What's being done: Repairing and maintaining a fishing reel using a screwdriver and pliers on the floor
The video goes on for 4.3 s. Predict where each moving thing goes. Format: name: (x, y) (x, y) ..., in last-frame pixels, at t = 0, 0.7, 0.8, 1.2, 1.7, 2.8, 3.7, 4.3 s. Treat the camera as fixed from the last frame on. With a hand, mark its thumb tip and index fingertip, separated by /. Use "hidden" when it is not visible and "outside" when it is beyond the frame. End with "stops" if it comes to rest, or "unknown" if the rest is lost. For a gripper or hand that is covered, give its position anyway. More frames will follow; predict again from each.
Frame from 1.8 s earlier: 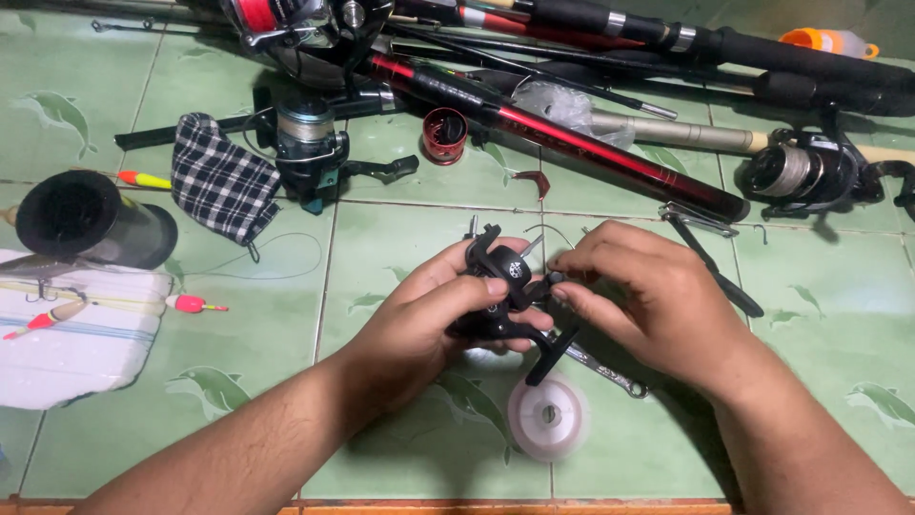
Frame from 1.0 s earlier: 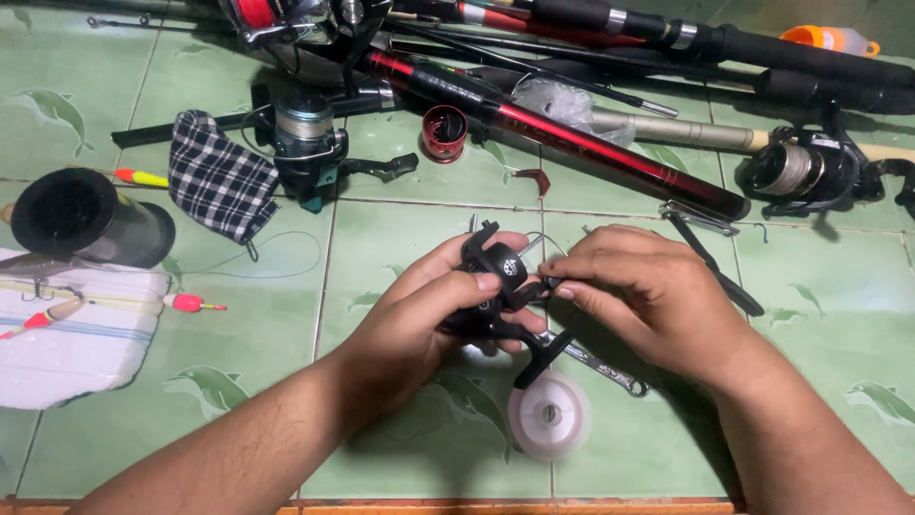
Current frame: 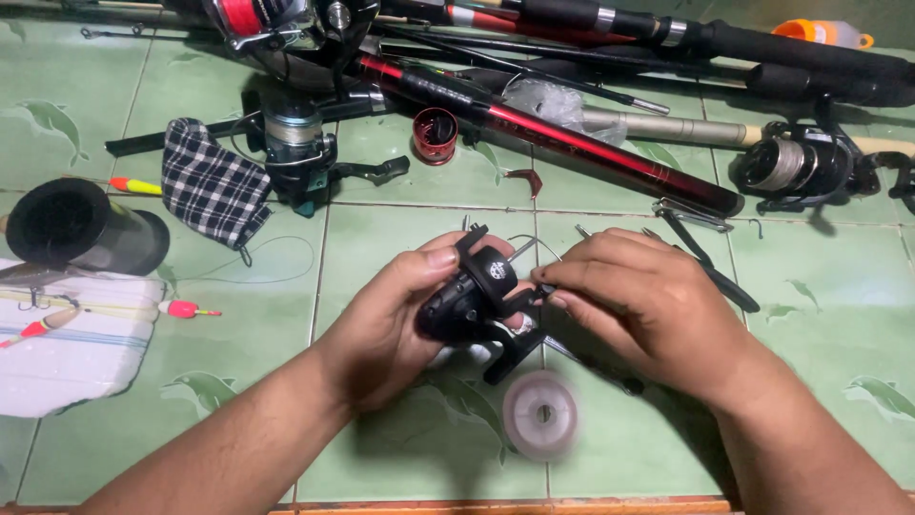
black and red spinning reel without spool: (475, 298) (484, 318) (488, 322) (492, 317) (504, 346) (463, 300) (447, 308) (449, 312)
red-handled screwdriver: (583, 233) (583, 233) (583, 233) (583, 233) (583, 233) (583, 233) (583, 233) (645, 209)
left hand: (441, 256)/(505, 249) (476, 270)/(505, 249) (484, 279)/(517, 268) (534, 353)/(513, 249) (556, 372)/(551, 314) (480, 310)/(478, 273) (451, 258)/(468, 235) (443, 263)/(456, 241)
right hand: (560, 303)/(544, 276) (563, 326)/(555, 290) (571, 330)/(559, 294) (581, 339)/(562, 311) (569, 360)/(547, 338) (627, 278)/(585, 262) (689, 247)/(677, 236) (669, 232)/(667, 220)

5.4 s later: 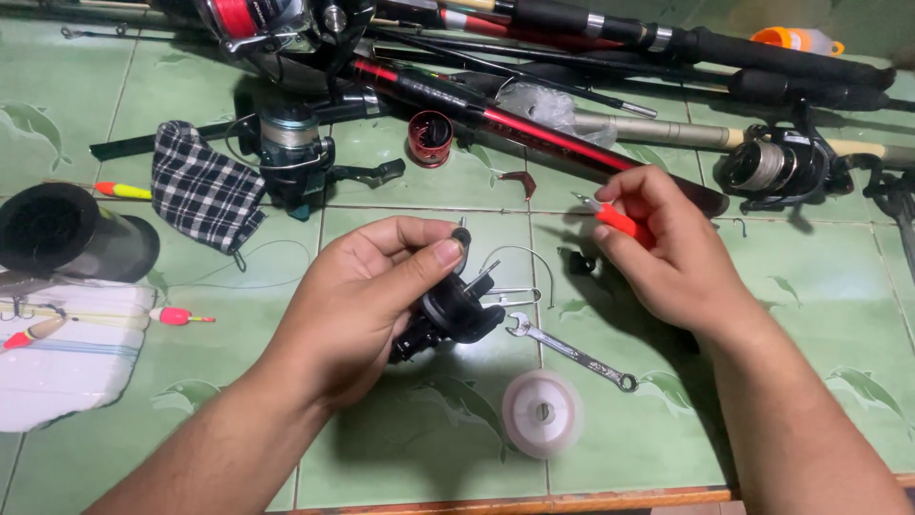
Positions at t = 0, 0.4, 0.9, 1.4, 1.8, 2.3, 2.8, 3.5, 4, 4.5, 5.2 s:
black and red spinning reel without spool: (446, 310) (448, 316) (446, 317) (445, 315) (444, 316) (448, 319) (458, 332) (456, 332) stops
red-handled screwdriver: (618, 220) (616, 199) (546, 225) (542, 224) (552, 219) (622, 238) (607, 298) (593, 319) (587, 336) (577, 337) (681, 242)
tiny metal screw: hidden hidden hidden hidden hidden (536, 233) (513, 286) (509, 282) (503, 280) (503, 277) hidden
left hand: (444, 255)/(456, 239) (447, 265)/(461, 244) (449, 262)/(464, 246) (450, 260)/(467, 246) (450, 261)/(464, 246) (454, 265)/(469, 254) (473, 295)/(486, 277) (472, 295)/(485, 276) (468, 293)/(476, 272) (470, 296)/(482, 274) (459, 282)/(472, 262)
right hand: (605, 236)/(602, 202) (606, 210)/(605, 186) (544, 240)/(539, 216) (547, 238)/(542, 215) (558, 232)/(554, 211) (640, 249)/(645, 223) (628, 316)/(628, 281) (612, 330)/(616, 297) (592, 346)/(611, 310) (584, 336)/(599, 311) (695, 256)/(705, 222)

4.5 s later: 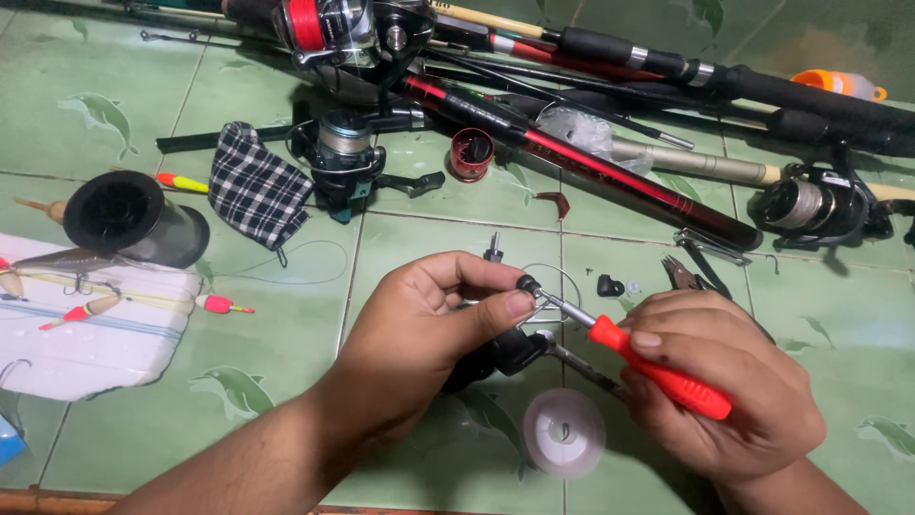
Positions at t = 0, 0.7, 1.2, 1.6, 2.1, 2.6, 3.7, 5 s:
black and red spinning reel without spool: (496, 346) (493, 342) (494, 325) (499, 324) (502, 333) (501, 348) (533, 249) (534, 252)
red-handled screwdriver: (646, 362) (747, 276) (686, 230) (726, 225) (816, 285) outside (782, 401) (792, 420)
tiny metal screw: (543, 295) hidden hidden (764, 504) stops
left hand: (515, 312)/(526, 290) (505, 297)/(515, 278) (481, 275)/(488, 256) (485, 272)/(491, 259) (485, 281)/(494, 264) (538, 372)/(525, 345) (548, 302)/(547, 291) (547, 302)/(555, 281)
right hand: (625, 361)/(644, 337) (743, 290)/(755, 256) (668, 237)/(671, 225) (708, 223)/(712, 213) unknown

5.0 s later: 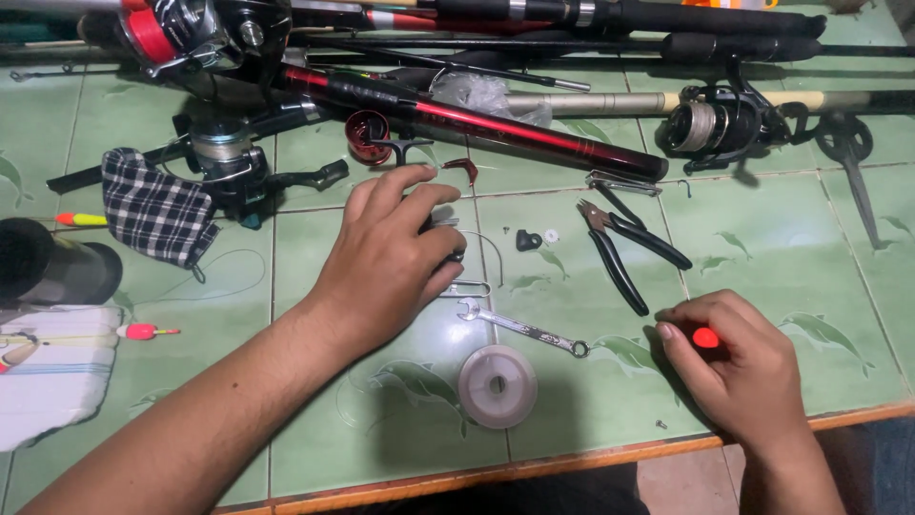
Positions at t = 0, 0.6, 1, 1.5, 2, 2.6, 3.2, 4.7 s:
red-handled screwdriver: (705, 339) (704, 343) (748, 375) (706, 408) (693, 416) (701, 422) (645, 473) (607, 453)
left hand: (451, 269)/(452, 247) (456, 274)/(459, 245) (560, 344)/(576, 310) (628, 384)/(641, 371) (655, 396)/(640, 390) (647, 366)/(637, 365) (631, 425)/(626, 400) (604, 443)/(599, 416)
right hand: (666, 332)/(670, 326) (666, 337)/(671, 328) (695, 367)/(690, 343) (665, 396)/(672, 384) (662, 402)/(666, 390) (663, 415)/(666, 400) (614, 455)/(608, 429) (599, 456)/(611, 435)

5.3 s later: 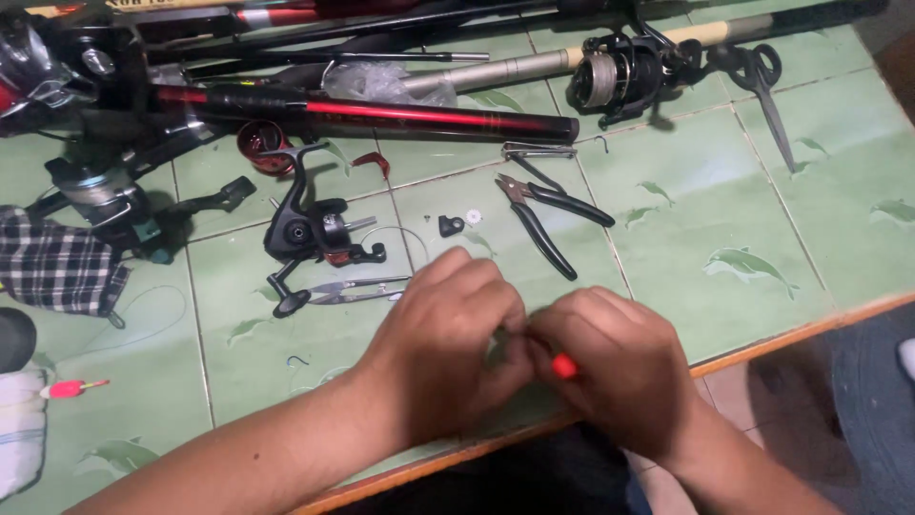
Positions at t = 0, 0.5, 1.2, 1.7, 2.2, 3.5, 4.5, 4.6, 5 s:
black and red spinning reel without spool: (312, 232) (312, 232) (312, 232) (312, 232) (312, 232) (330, 229) (290, 295) stops
red-handled screwdriver: (565, 366) (442, 222) (464, 212) (466, 203) (463, 218) (458, 223) (487, 291) (484, 287) (484, 255)
left hand: (520, 339)/(508, 334) (396, 218)/(392, 207) (371, 249)/(351, 219) (381, 277)/(362, 215) (379, 282)/(364, 220) (387, 271)/(393, 253) (380, 298)/(382, 258) stops
right hand: (531, 348)/(532, 329) (426, 224)/(429, 210) (443, 217)/(439, 209) (453, 225)/(446, 205) (456, 234)/(440, 220) (450, 236)/(442, 227) (428, 287)/(431, 274) (427, 283)/(430, 272) (431, 276)/(434, 260)

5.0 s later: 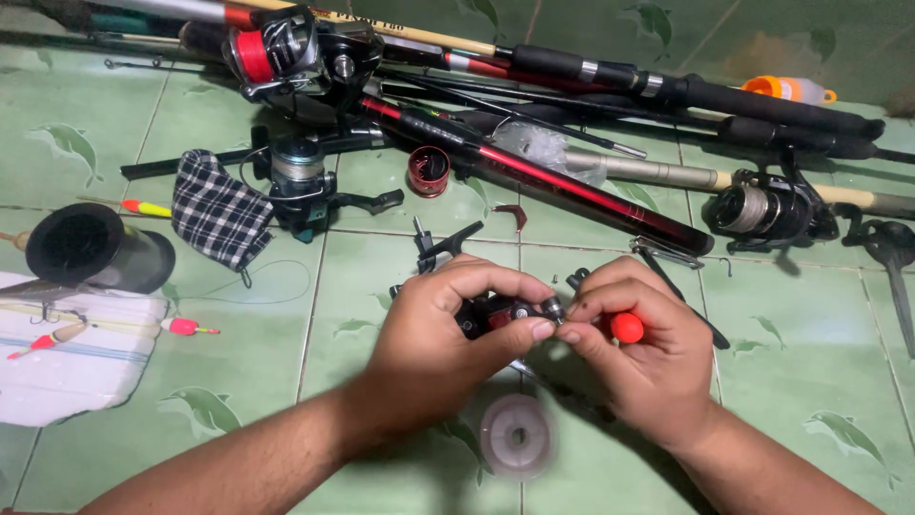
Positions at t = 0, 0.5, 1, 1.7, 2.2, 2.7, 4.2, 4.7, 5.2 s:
black and red spinning reel without spool: (489, 315) (485, 320) (464, 280) (445, 219) (479, 282) (487, 307) (487, 322) (488, 324) (469, 302)
red-handled screwdriver: (626, 328) (616, 319) (630, 273) (585, 285) (580, 288) (642, 330) (615, 335) (609, 335) (685, 367)
tiny metal screw: hidden hidden hidden hidden hidden (571, 308) (556, 309) (552, 310) (525, 285)
left hand: (535, 338)/(544, 305) (538, 343)/(551, 315) (512, 292)/(515, 265) (494, 255)/(498, 256) (517, 299)/(529, 267) (528, 313)/(541, 287) (537, 333)/(539, 300) (532, 329)/(536, 300) (507, 306)/(512, 274)
right hand: (565, 331)/(576, 318) (559, 332)/(570, 327) (589, 283)/(583, 273) (570, 287)/(566, 281) (567, 295)/(563, 281) (585, 325)/(584, 315) (562, 323)/(573, 310) (554, 334)/(563, 308) (682, 393)/(683, 342)

